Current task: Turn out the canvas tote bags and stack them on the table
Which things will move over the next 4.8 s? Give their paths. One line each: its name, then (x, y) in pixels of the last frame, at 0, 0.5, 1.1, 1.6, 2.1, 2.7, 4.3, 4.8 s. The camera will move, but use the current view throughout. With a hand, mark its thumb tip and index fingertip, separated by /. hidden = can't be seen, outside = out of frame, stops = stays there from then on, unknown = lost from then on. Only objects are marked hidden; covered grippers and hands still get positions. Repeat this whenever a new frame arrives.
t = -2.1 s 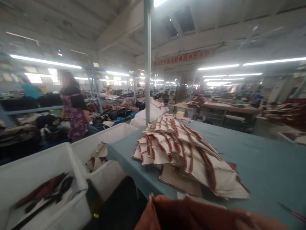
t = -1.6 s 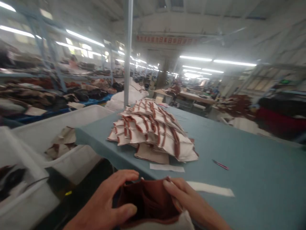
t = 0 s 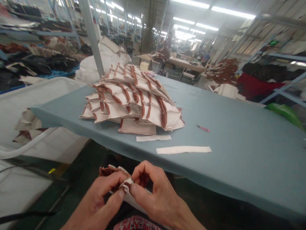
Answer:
cream canvas tote bag with brown lining: (123, 187) (123, 182) (119, 187) (130, 196) (133, 193) (135, 184) hidden hidden
left hand: (124, 185)/(128, 191) (129, 176)/(127, 198) (127, 175)/(130, 187) (131, 174)/(132, 188) (143, 182)/(139, 196) (142, 180)/(141, 192) unknown
right hand: (128, 185)/(132, 187) (124, 187)/(131, 186) (130, 180)/(134, 185) (143, 188)/(135, 186) (148, 186)/(142, 187) (148, 180)/(146, 185) unknown

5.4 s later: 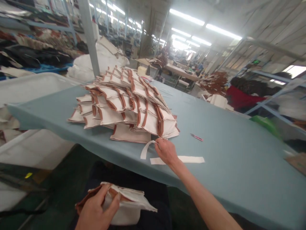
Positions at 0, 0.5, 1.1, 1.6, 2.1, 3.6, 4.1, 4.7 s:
cream canvas tote bag with brown lining: (122, 204) (110, 208) outside outside outside outside outside (122, 227)
white fabric strip: (147, 146) (150, 177) (149, 204) (142, 215) (131, 219) (131, 217) (133, 216) (163, 209)
left hand: (116, 190)/(117, 189) (120, 169)/(121, 177) (140, 202)/(144, 186) (140, 219)/(140, 214) (126, 193)/(125, 204) (125, 201)/(125, 205) (130, 196)/(120, 218) (122, 189)/(128, 190)
right hand: (155, 144)/(156, 145) (139, 159)/(146, 167) (156, 205)/(159, 208) (151, 207)/(154, 213) outside (128, 201)/(127, 212) (130, 203)/(132, 219) (151, 167)/(150, 176)

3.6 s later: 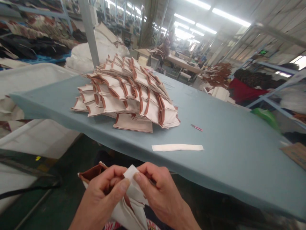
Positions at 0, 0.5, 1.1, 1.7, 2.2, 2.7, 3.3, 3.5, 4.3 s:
cream canvas tote bag with brown lining: (125, 208) (127, 205) (127, 197) (125, 212) (118, 222) (122, 205) (134, 204) (127, 206) (105, 191)
white fabric strip: (135, 185) (136, 184) (162, 168) (148, 156) (144, 165) (155, 183) (141, 185) (138, 184) (103, 198)
left hand: (129, 175)/(128, 180) (133, 170)/(125, 189) (126, 167)/(131, 169) (140, 187)/(129, 203) (129, 195)/(118, 214) (133, 178)/(123, 193) (142, 181)/(133, 202) (135, 181)/(126, 201) (100, 163)/(97, 189)
right hand: (132, 174)/(131, 185) (134, 176)/(136, 189) (153, 139)/(152, 153) (156, 114)/(157, 123) (165, 131)/(165, 140) (181, 183)/(176, 193) (150, 173)/(141, 165) (138, 172)/(132, 176) (114, 211)/(117, 217)

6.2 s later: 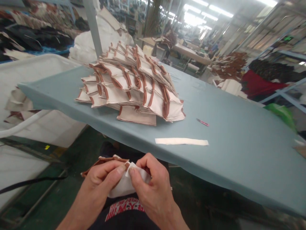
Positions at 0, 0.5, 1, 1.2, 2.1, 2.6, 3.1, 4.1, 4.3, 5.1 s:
cream canvas tote bag with brown lining: (120, 179) (124, 177) (125, 171) (123, 172) (120, 180) (119, 180) (117, 179) (124, 178) (124, 180) (129, 183)
white fabric strip: (140, 173) (141, 171) (143, 172) (142, 175) (138, 208) (132, 218) (120, 211) (120, 208) (123, 211) (127, 213)
left hand: (125, 166)/(131, 173) (126, 163)/(130, 172) (135, 168)/(134, 175) (132, 171)/(132, 178) (125, 177)/(124, 187) (115, 186)/(118, 201) (111, 182)/(120, 190) (111, 180)/(119, 179) (113, 180)/(109, 198) (121, 185)/(105, 197)
right hand: (134, 167)/(136, 177) (138, 164)/(139, 174) (138, 164)/(140, 176) (135, 167)/(139, 177) (124, 182)/(131, 176) (122, 189)/(129, 185) (119, 189)/(134, 188) (129, 187)/(133, 186) (131, 188)/(135, 191) (126, 186)/(130, 194)

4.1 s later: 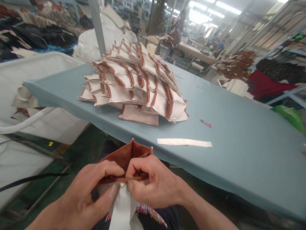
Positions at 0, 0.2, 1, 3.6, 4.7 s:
cream canvas tote bag with brown lining: (125, 179) (126, 181) (131, 184) (137, 179) (143, 187)
white fabric strip: (121, 210) (124, 213) (128, 215) (98, 192) hidden
left hand: (112, 180)/(120, 179) (115, 181)/(110, 199) (123, 185)/(106, 197) (116, 163)/(122, 163) (136, 162)/(129, 179)
right hand: (130, 188)/(134, 188) (133, 190)/(137, 193) (127, 187)/(131, 195) (156, 173)/(161, 177) (129, 184)/(143, 175)

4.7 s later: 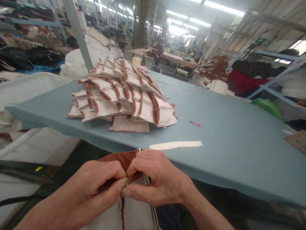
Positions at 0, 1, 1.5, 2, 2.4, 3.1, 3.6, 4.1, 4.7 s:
cream canvas tote bag with brown lining: (129, 198) (110, 201) (110, 208) (113, 218) outside outside (133, 212) (129, 209) (120, 220)
right hand: (114, 197)/(130, 186) (96, 212)/(118, 194) (117, 201)/(118, 204) (114, 217)/(116, 224) outside outside outside/(137, 224) (128, 193)/(137, 196) (113, 208)/(124, 202)

